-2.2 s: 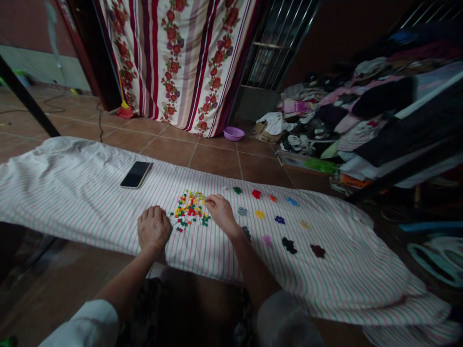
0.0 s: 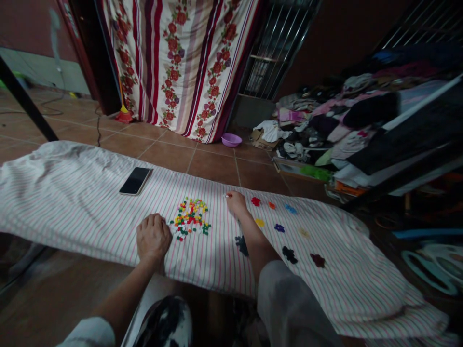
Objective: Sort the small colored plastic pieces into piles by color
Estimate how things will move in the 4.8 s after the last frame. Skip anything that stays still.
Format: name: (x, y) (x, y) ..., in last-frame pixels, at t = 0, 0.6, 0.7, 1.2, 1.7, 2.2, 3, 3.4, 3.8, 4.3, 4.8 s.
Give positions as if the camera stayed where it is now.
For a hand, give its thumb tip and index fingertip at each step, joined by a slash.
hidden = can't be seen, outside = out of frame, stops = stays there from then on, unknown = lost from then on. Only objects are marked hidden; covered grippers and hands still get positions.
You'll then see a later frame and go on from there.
small white plastic piece: hidden hidden hidden hidden hidden hidden (220, 209) (227, 199) (225, 198) (226, 196) hidden
right hand: (230, 198)/(225, 195) (229, 197)/(225, 194) (228, 197)/(225, 194) (228, 198)/(224, 193) (228, 199)/(223, 194) (200, 230)/(198, 228) (221, 212)/(217, 208) (230, 201)/(226, 198) (228, 199)/(225, 198) (228, 199)/(225, 195) (220, 202)/(214, 197)

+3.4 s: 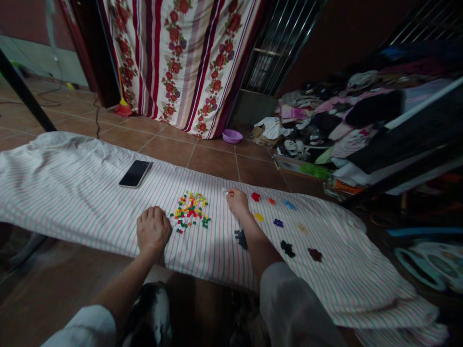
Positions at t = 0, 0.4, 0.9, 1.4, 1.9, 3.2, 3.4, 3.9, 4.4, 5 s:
small white plastic piece: hidden hidden hidden hidden hidden hidden hidden (197, 205) (229, 187) (224, 189)
right hand: (230, 195)/(226, 193) (228, 194)/(225, 193) (229, 194)/(225, 190) (220, 196)/(215, 192) (186, 220)/(184, 221) (182, 222)/(181, 221) (181, 220)/(180, 221) (199, 207)/(197, 205) (231, 188)/(228, 187) (228, 190)/(223, 187)

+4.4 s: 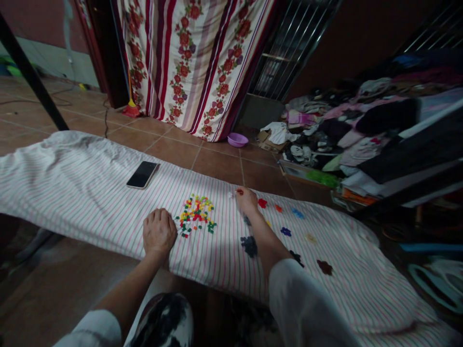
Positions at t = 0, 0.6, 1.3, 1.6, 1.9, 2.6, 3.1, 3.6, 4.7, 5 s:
heap of small multicolored plastic pieces: (196, 215) (196, 215) (196, 215) (196, 215) (196, 215) (196, 215) (201, 212) stops
left hand: (169, 217)/(169, 219) (169, 217)/(169, 218) (169, 217)/(169, 219) (168, 218)/(168, 218) (167, 217)/(169, 218) (184, 243)/(167, 221) (193, 229)/(183, 209) (204, 219)/(197, 201) (223, 273)/(228, 252) (221, 264)/(224, 243)
right hand: (238, 193)/(235, 192) (234, 195)/(229, 192) (234, 194)/(227, 188) (213, 208)/(207, 205) (200, 234)/(197, 226) (220, 231)/(213, 222) (218, 231)/(210, 223) (216, 230)/(209, 222) (224, 223)/(215, 216) (226, 223)/(217, 216)

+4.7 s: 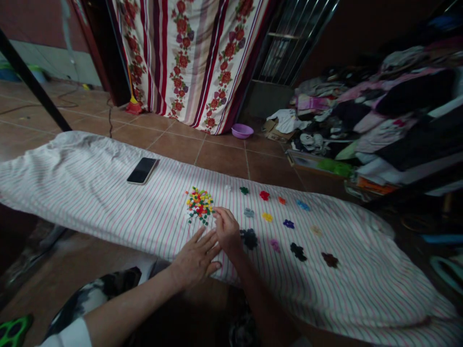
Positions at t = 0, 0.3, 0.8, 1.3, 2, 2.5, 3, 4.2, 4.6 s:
small white plastic piece: hidden hidden hidden hidden hidden hidden hidden (223, 207) (236, 188)
left hand: (220, 265)/(226, 245) (219, 256)/(223, 236) (214, 230)/(216, 215) (194, 236)/(194, 236) (201, 221)/(206, 210) (183, 207)/(185, 208) (183, 206)/(188, 198) (185, 203)/(187, 195) (184, 201)/(185, 195)
right hand: (222, 217)/(212, 209) (224, 217)/(215, 210) (224, 216)/(215, 210) (221, 217)/(212, 211) (218, 216)/(209, 212) (207, 214)/(203, 212) (203, 215)/(199, 213) (225, 210)/(220, 207) (237, 189)/(234, 186)

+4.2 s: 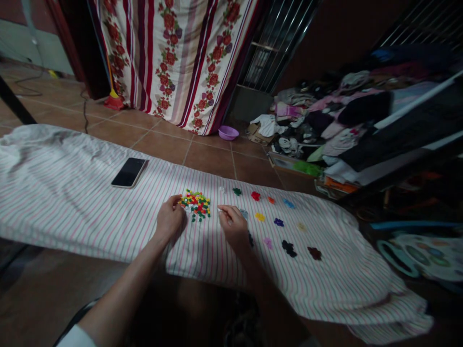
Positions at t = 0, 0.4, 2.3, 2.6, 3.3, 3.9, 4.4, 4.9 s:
small white plastic piece: (219, 209) (229, 188) (223, 190) hidden hidden hidden hidden hidden
small white plastic piece: hidden hidden hidden hidden hidden (197, 202) (225, 193) (223, 190)
right hand: (222, 212)/(217, 209) (230, 189)/(226, 187) (227, 191)/(224, 180) (229, 191)/(225, 181) (195, 206)/(190, 205) (199, 203)/(194, 201) (226, 196)/(224, 192) (226, 193)/(222, 187)

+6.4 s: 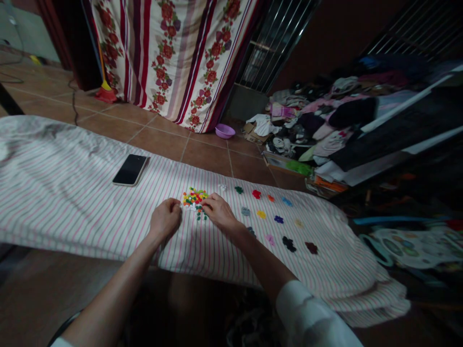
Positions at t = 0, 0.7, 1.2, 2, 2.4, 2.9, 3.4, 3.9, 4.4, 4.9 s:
small white plastic piece: hidden hidden (213, 196) (226, 190) (225, 189) (225, 190) hidden hidden hidden hidden
left hand: (177, 205)/(180, 206) (176, 206)/(180, 206) (177, 205)/(180, 206) (177, 205)/(180, 205) (177, 205)/(179, 205) (177, 205)/(180, 205) (177, 206)/(180, 206) (178, 206)/(181, 206) (184, 216)/(180, 200) (182, 215)/(181, 202)
right hand: (204, 206)/(199, 206) (203, 202)/(200, 205) (215, 198)/(212, 196) (229, 193)/(226, 191) (229, 193)/(225, 190) (229, 193)/(226, 189) (208, 202)/(203, 202) (198, 210)/(195, 209) (196, 210)/(192, 210) (208, 218)/(207, 219)

